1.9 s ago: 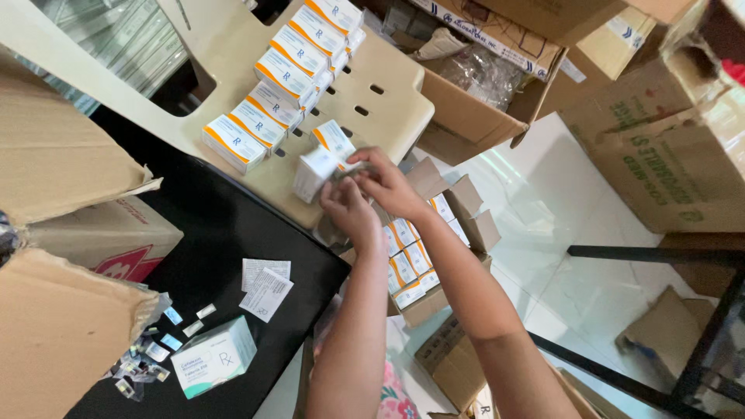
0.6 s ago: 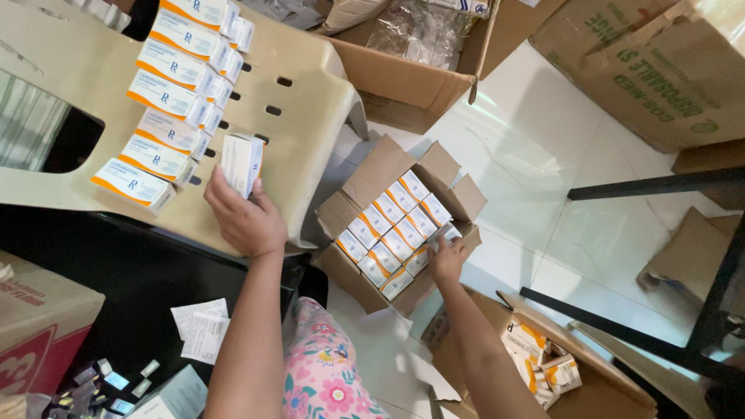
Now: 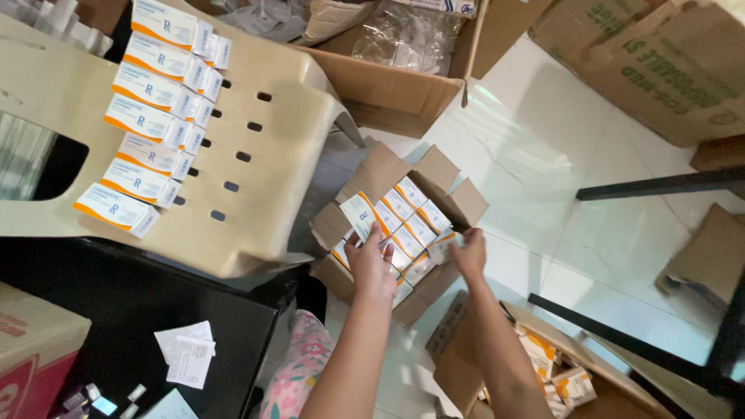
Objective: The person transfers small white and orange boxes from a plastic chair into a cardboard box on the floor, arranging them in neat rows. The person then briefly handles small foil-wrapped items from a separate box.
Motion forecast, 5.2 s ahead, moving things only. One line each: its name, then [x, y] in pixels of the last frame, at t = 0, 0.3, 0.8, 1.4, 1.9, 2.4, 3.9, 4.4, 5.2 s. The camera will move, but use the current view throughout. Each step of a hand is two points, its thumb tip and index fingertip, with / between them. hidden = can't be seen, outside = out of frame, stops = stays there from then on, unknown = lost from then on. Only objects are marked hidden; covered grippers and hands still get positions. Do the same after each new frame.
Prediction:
white and orange medicine box: [443, 248] [455, 198] [435, 176] [426, 174] [425, 172] [427, 178] [416, 175] [420, 173] [412, 170]
white and orange medicine box: [363, 216] [367, 209] [382, 192] [381, 186] [381, 183] [377, 188] [377, 188] [378, 187] [372, 186]
left hand: [372, 224]/[360, 229] [375, 216]/[364, 217] [383, 193]/[374, 194] [376, 186]/[370, 185] [377, 185]/[372, 185] [378, 187]/[374, 187] [379, 185]/[371, 184] [377, 184]/[370, 184] [371, 185]/[365, 185]
right hand: [450, 241]/[466, 229] [460, 205]/[469, 192] [436, 188]/[439, 177] [429, 187]/[429, 169] [425, 187]/[429, 169] [430, 175]/[438, 170] [422, 172]/[427, 167] [424, 173]/[435, 167] [409, 173]/[425, 168]

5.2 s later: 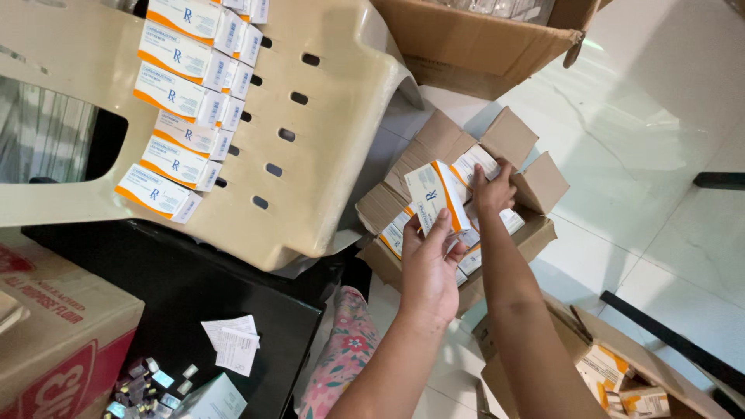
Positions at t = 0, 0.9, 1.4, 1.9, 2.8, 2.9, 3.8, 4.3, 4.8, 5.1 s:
white and orange medicine box: [480, 163] [470, 177] [487, 177] [487, 177] [487, 177] [487, 177] [488, 173] [502, 189] [486, 180] [482, 202]
white and orange medicine box: [436, 198] [444, 209] [517, 268] [512, 234] [512, 234] [512, 234] hidden hidden hidden hidden
left hand: [441, 215]/[432, 205] [460, 228]/[434, 211] [488, 272]/[462, 244] [479, 244]/[466, 223] [484, 238]/[475, 218] [485, 238]/[475, 217] [483, 240]/[476, 221] [481, 236]/[471, 218] [482, 236]/[473, 219] [489, 236]/[481, 220]
right hand: [478, 172]/[498, 167] [484, 166]/[481, 159] [523, 278]/[544, 272] [495, 201]/[514, 180] [486, 185]/[485, 191] [485, 182]/[486, 193] [490, 172]/[485, 180] [502, 199]/[495, 193] [487, 180]/[497, 195] [498, 183]/[508, 185]

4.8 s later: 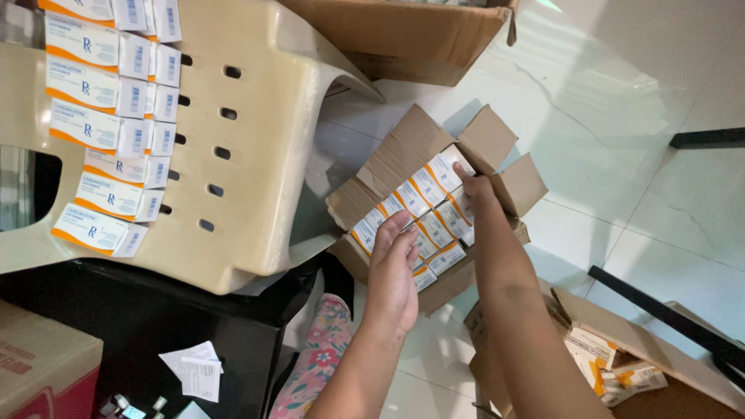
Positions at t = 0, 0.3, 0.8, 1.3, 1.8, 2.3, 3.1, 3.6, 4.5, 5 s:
white and orange medicine box: [452, 166] [457, 184] stops
white and orange medicine box: [83, 85] [83, 85] [83, 85] [168, 169] [181, 211] [175, 162] [471, 211] [460, 206] [456, 213] [424, 230]
white and orange medicine box: [85, 126] [85, 126] [85, 126] [170, 200] [223, 248] [211, 256] [274, 240] [277, 241] [291, 235] [330, 231]
left hand: [409, 232]/[407, 213] [413, 233]/[410, 214] [177, 273]/[163, 255] [186, 256]/[192, 249] [226, 240]/[217, 231] [193, 250]/[208, 234] [259, 235]/[282, 216] [261, 236]/[287, 219] [276, 227]/[296, 212] [331, 233]/[327, 208]
right hand: [453, 166]/[469, 180] [462, 168]/[477, 169] [224, 186]/[215, 152] [196, 226]/[184, 187] [224, 230]/[232, 203] [194, 188]/[163, 129] [474, 205]/[497, 207] [474, 208]/[481, 200] [488, 185]/[490, 187] [476, 191]/[482, 180]

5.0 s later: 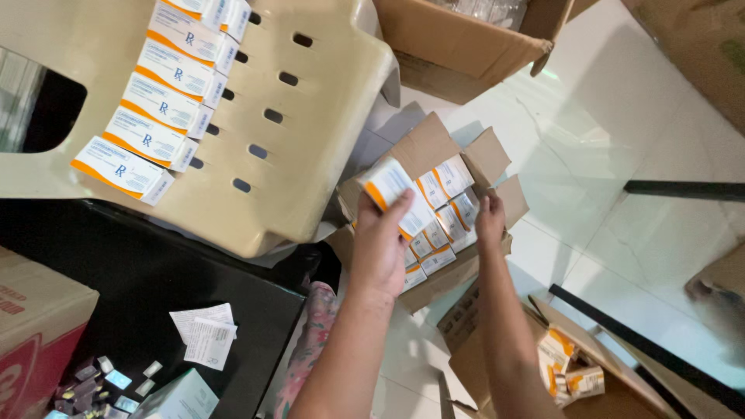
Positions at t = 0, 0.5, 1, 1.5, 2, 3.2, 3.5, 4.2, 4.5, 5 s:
white and orange medicine box: [396, 196] [488, 194] [468, 202] [461, 203] [451, 242] stops
white and orange medicine box: [120, 170] [120, 170] [120, 170] [120, 170] [120, 170] [178, 231] [294, 255] [359, 244] [369, 252] [398, 285]
white and orange medicine box: [148, 136] [148, 136] [148, 136] [148, 136] [148, 136] [184, 198] [271, 253] [382, 284] [376, 281] hidden
left hand: [406, 195]/[391, 173] [425, 196]/[383, 175] [418, 190]/[394, 173] [413, 193]/[392, 175] [225, 214]/[221, 191] [135, 258]/[124, 258] [278, 251]/[267, 232] [351, 234]/[333, 219] [366, 245]/[350, 226] [419, 283]/[390, 243]
right hand: [486, 188]/[488, 181] [484, 209]/[500, 188] [467, 216]/[472, 202] [473, 211]/[477, 203] [413, 193]/[418, 172] [182, 250]/[165, 196] [266, 313]/[254, 270] [384, 281]/[396, 267] [376, 284]/[385, 268] [448, 288]/[466, 264]

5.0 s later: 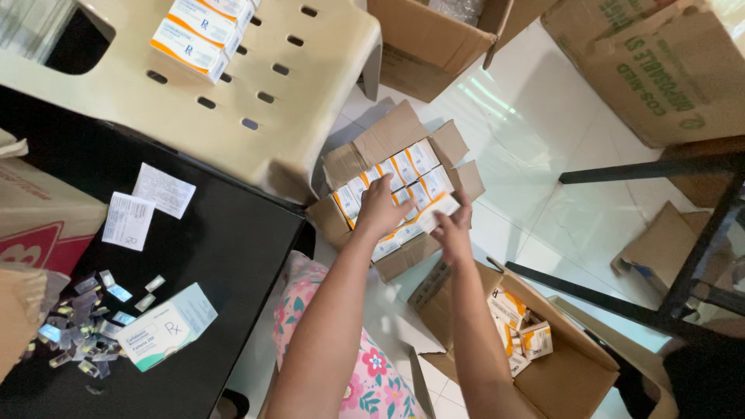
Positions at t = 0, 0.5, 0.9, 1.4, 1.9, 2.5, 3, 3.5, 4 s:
white and orange medicine box: [187, 48] [187, 48] [187, 48] [187, 48] [187, 48] [208, 127] [382, 178] [382, 184] [389, 177]
white and orange medicine box: [203, 22] [203, 22] [203, 22] [203, 22] [203, 22] [217, 101] [404, 170] [411, 217] [417, 212]
left hand: [414, 202]/[387, 173] [414, 185]/[396, 173] [416, 182]/[400, 170] [355, 148]/[340, 136] [222, 172]/[201, 167] [242, 159]/[218, 165] [381, 169]/[365, 152] [384, 178]/[366, 157] [402, 172]/[384, 156]
right hand: [436, 213]/[449, 195] [437, 208]/[453, 203] [435, 223]/[445, 213] [416, 170]/[420, 154] [199, 115]/[183, 72] [236, 151]/[203, 101] [409, 193]/[413, 171] [403, 212]/[410, 203] [404, 208]/[411, 202]

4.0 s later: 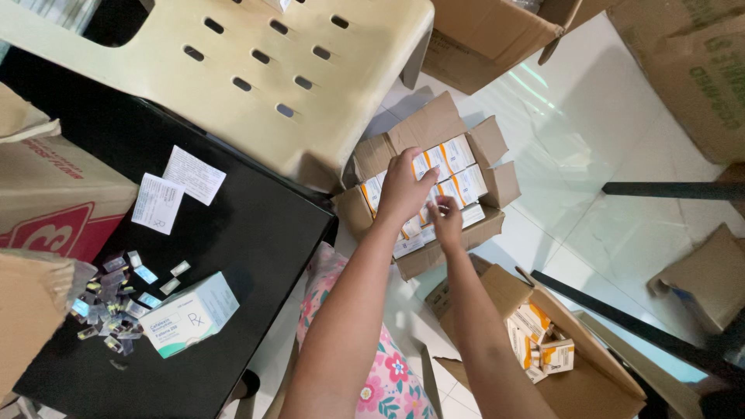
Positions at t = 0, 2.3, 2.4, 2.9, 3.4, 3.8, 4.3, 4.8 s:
white and orange medicine box: hidden outside outside [492, 159] [456, 202] [450, 204] [445, 220] [445, 220]
white and orange medicine box: hidden outside outside hidden hidden hidden [424, 238] [415, 243]
left hand: [435, 171]/[416, 150] outside outside [516, 185]/[456, 126] [444, 226]/[460, 161] [440, 221]/[448, 154] [440, 228]/[454, 165] [448, 213]/[441, 167]
right hand: [427, 204]/[435, 198] outside [430, 50]/[440, 26] [422, 230]/[437, 232] [471, 204]/[455, 195] [432, 221]/[438, 207] [424, 237]/[426, 231] [418, 228]/[436, 226]

